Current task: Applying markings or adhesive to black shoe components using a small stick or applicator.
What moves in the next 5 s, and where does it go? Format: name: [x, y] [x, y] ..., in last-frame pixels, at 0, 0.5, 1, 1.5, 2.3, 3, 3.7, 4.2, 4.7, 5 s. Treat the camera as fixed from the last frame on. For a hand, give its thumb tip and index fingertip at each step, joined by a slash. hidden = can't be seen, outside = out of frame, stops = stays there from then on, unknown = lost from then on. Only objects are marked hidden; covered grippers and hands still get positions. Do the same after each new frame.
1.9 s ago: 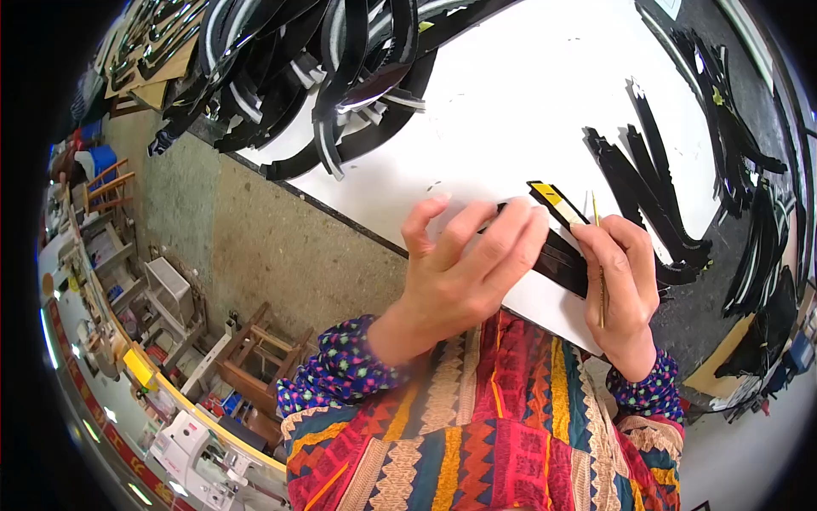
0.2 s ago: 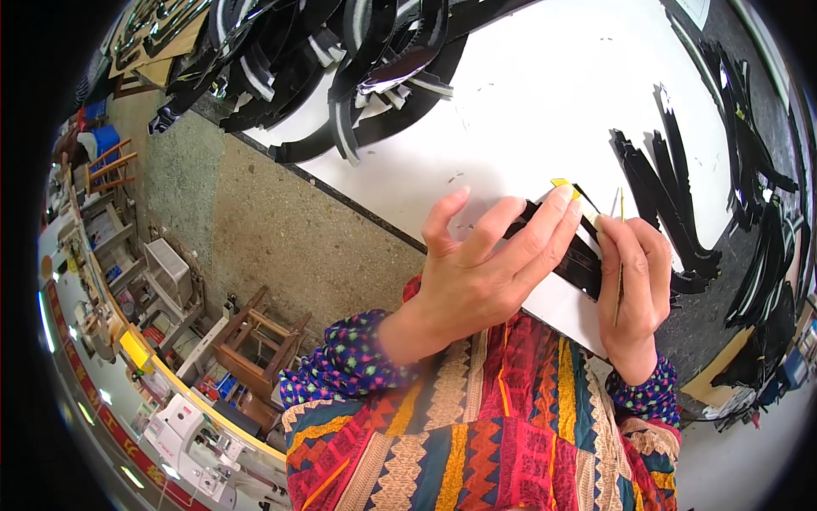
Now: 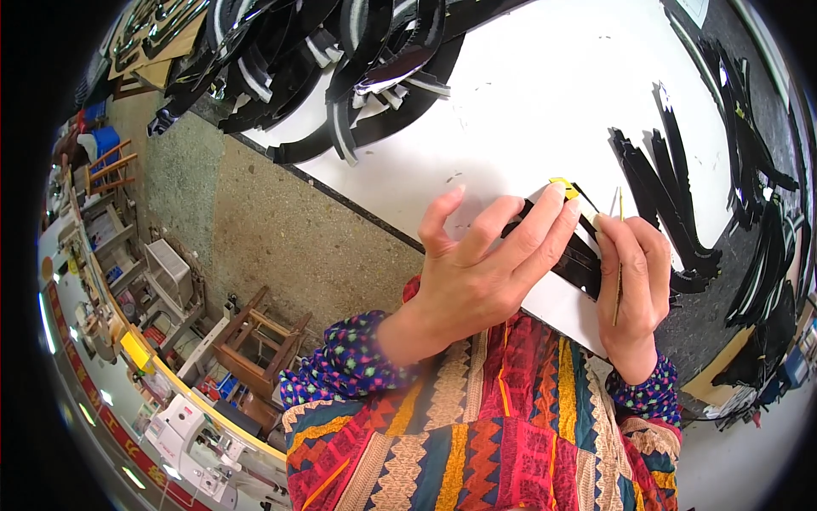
thin yellow applicator stick: [620, 255] [620, 254] [621, 256] [623, 258] [622, 263] [622, 265] [673, 252] [649, 222] [648, 216] [650, 213]
right hand: [599, 236]/[609, 212] [606, 235]/[610, 214] [602, 238]/[611, 213] [604, 242]/[613, 218] [606, 246]/[613, 223] [608, 256]/[613, 229] [649, 229]/[637, 204] [612, 204]/[598, 195] stops

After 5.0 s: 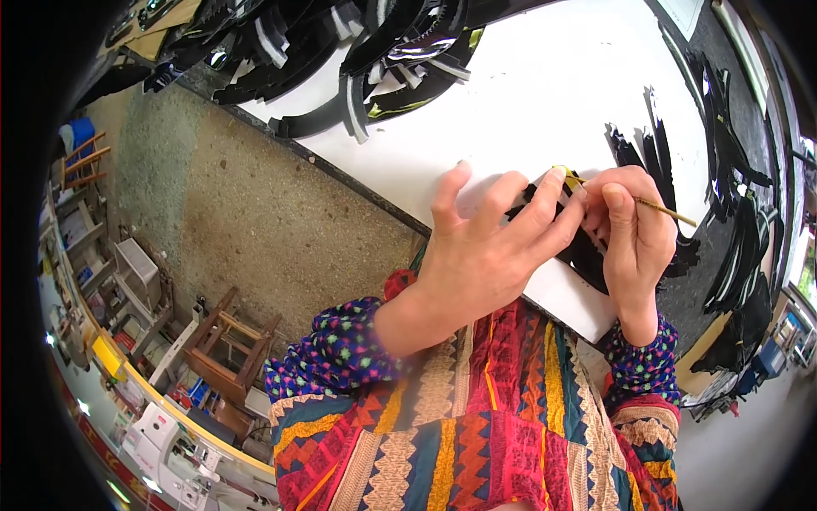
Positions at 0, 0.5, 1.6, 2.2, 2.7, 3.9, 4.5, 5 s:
thin yellow applicator stick: [641, 201] hidden [617, 226] [599, 188] [597, 178] [596, 197] [594, 180] [591, 150]
narrow black strip with yellow tape: [581, 193] [567, 157] stops
glossy black shoe upper with grey lining: hidden hidden hidden hidden [279, 234] [460, 252] [390, 284] [422, 286]
left hand: [530, 229]/[566, 206] [560, 200]/[589, 180] [545, 223]/[540, 208] [521, 199]/[520, 182] [281, 261]/[241, 278] [451, 263]/[455, 256] [374, 299]/[352, 285] [414, 295]/[379, 294]
right hand: [604, 189]/[593, 185] [616, 223]/[632, 205] [602, 202]/[600, 190] [589, 164]/[590, 152] [585, 145]/[589, 128] [541, 154]/[529, 143] [557, 145]/[536, 133] [557, 115]/[538, 107]

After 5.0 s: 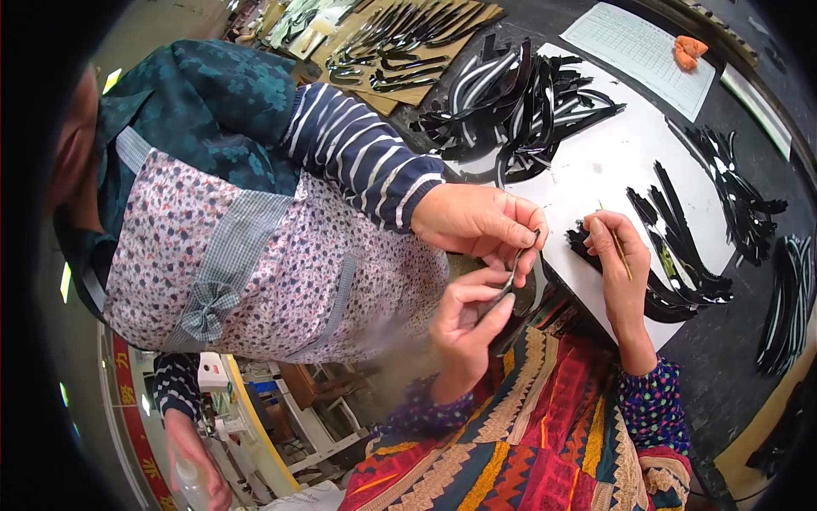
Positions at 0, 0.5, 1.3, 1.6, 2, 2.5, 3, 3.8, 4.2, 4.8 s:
thin yellow applicator stick: [617, 243] [614, 232] [571, 266] [572, 279] [571, 290] [566, 295] [605, 264] [604, 287] [624, 279] hidden
glossy black shoe upper with grey lining: [511, 296] [508, 290] [511, 288] [526, 288] [508, 307] [509, 314] [532, 291] [521, 293] [511, 284] [519, 301]
left hand: [506, 300]/[490, 291] [515, 300]/[502, 283] [517, 297]/[507, 268] [498, 255]/[499, 235] [508, 269]/[505, 239] [509, 260]/[507, 237] [555, 281]/[533, 238] [540, 286]/[523, 236] [528, 279]/[503, 234] [539, 288]/[518, 237]
right hand: [594, 222]/[587, 220] [593, 212]/[587, 209] [521, 267]/[541, 239] [524, 280]/[545, 253] [521, 291]/[547, 264] [517, 298]/[539, 271] [580, 268]/[576, 250] [577, 264]/[575, 256] [582, 275]/[588, 270] [573, 249]/[568, 249]

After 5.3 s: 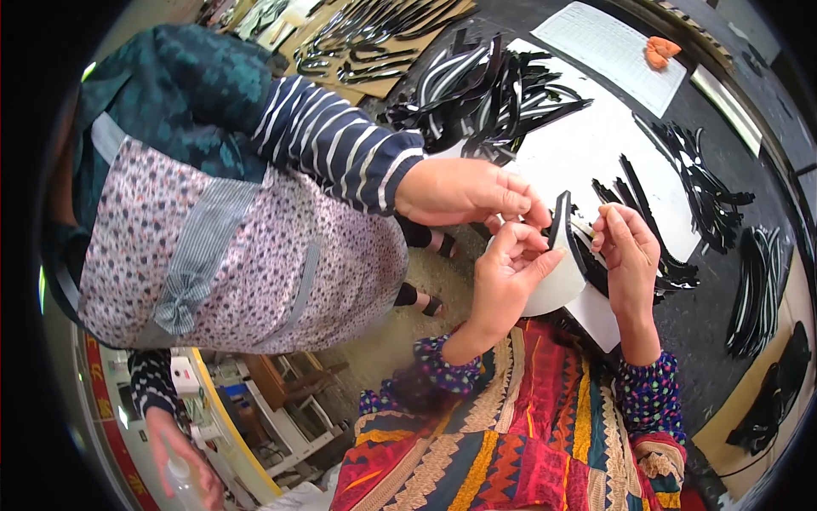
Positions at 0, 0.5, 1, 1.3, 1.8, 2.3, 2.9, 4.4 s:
thin yellow applicator stick: hidden [628, 262] [621, 231] [617, 216] [617, 216] [623, 225] hidden hidden
glossy black shoe upper with grey lining: [554, 275] [554, 259] [484, 296] [507, 283] [580, 324] [557, 290] [521, 324] [495, 325]
left hand: [556, 256]/[540, 245] [555, 243]/[536, 222] [478, 270]/[457, 237] [485, 256]/[463, 219] [581, 300]/[585, 255] [562, 261]/[551, 213] [459, 175]/[504, 258] [432, 232]/[452, 232]
right hand: [614, 212]/[599, 206] [613, 252]/[599, 248] [591, 232]/[598, 216] [597, 237]/[607, 213] [610, 239]/[608, 214] [618, 246]/[611, 220] [621, 241]/[616, 216] [615, 234]/[611, 214]

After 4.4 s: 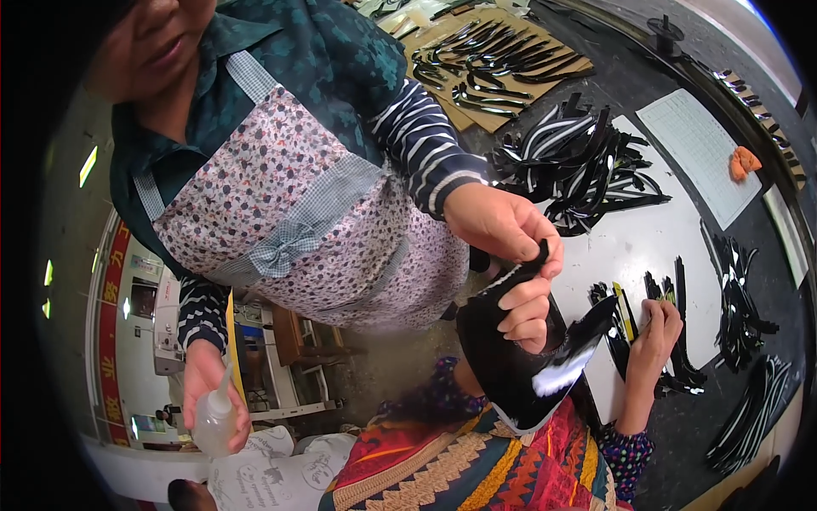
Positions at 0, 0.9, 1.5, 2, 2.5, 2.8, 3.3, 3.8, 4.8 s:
thin yellow applicator stick: hidden hidden hidden hidden hidden [646, 268] [671, 286] stops
glossy black shoe upper with grey lining: [526, 364] [537, 367] [528, 385] [498, 392] [432, 256] hidden hidden hidden hidden
left hand: [503, 274]/[521, 281] [540, 305]/[541, 309] [495, 325]/[504, 326] [459, 320]/[463, 329] [419, 280]/[438, 265] [570, 331]/[570, 323] [634, 471]/[643, 469] [618, 441]/[632, 438] [621, 457]/[634, 460]
right hand: [648, 320]/[650, 303] [649, 318]/[650, 300] [646, 304]/[647, 294] [645, 299]/[647, 289] [587, 271]/[598, 261] [637, 271]/[644, 264] unknown

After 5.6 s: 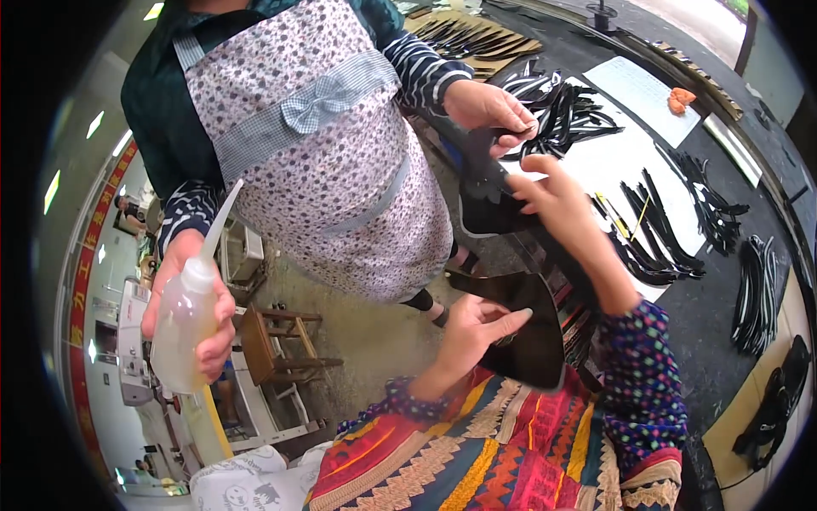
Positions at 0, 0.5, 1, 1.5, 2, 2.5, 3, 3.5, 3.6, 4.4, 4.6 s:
glossy black shoe upper with grey lining: [495, 192] [559, 238] [668, 286] [685, 342] [627, 323] [629, 314] [627, 316] [625, 310] [619, 312] [584, 289] [587, 263]
glossy black shoe upper with grey lining: [523, 335] [511, 322] [623, 289] [648, 292] [627, 291] [628, 286] [621, 294] [616, 289] [612, 290] [568, 265] [576, 240]
left hand: [523, 316]/[517, 305] [517, 284]/[513, 267] [639, 259]/[633, 251] [661, 267]/[655, 268] [653, 261]/[665, 258] [649, 251]/[664, 251] [648, 251]/[659, 255] [638, 243]/[651, 249] [634, 243]/[646, 250] [574, 207]/[589, 210] [545, 185]/[559, 194]
right hand: [514, 173]/[519, 175] [553, 217]/[561, 221] [669, 285]/[678, 280] [716, 336]/[672, 331] [662, 293]/[647, 287] [658, 290]/[648, 279] [655, 290]/[642, 286] [649, 283]/[637, 279] [645, 281]/[632, 277] [607, 242]/[589, 239] [607, 216]/[600, 201]

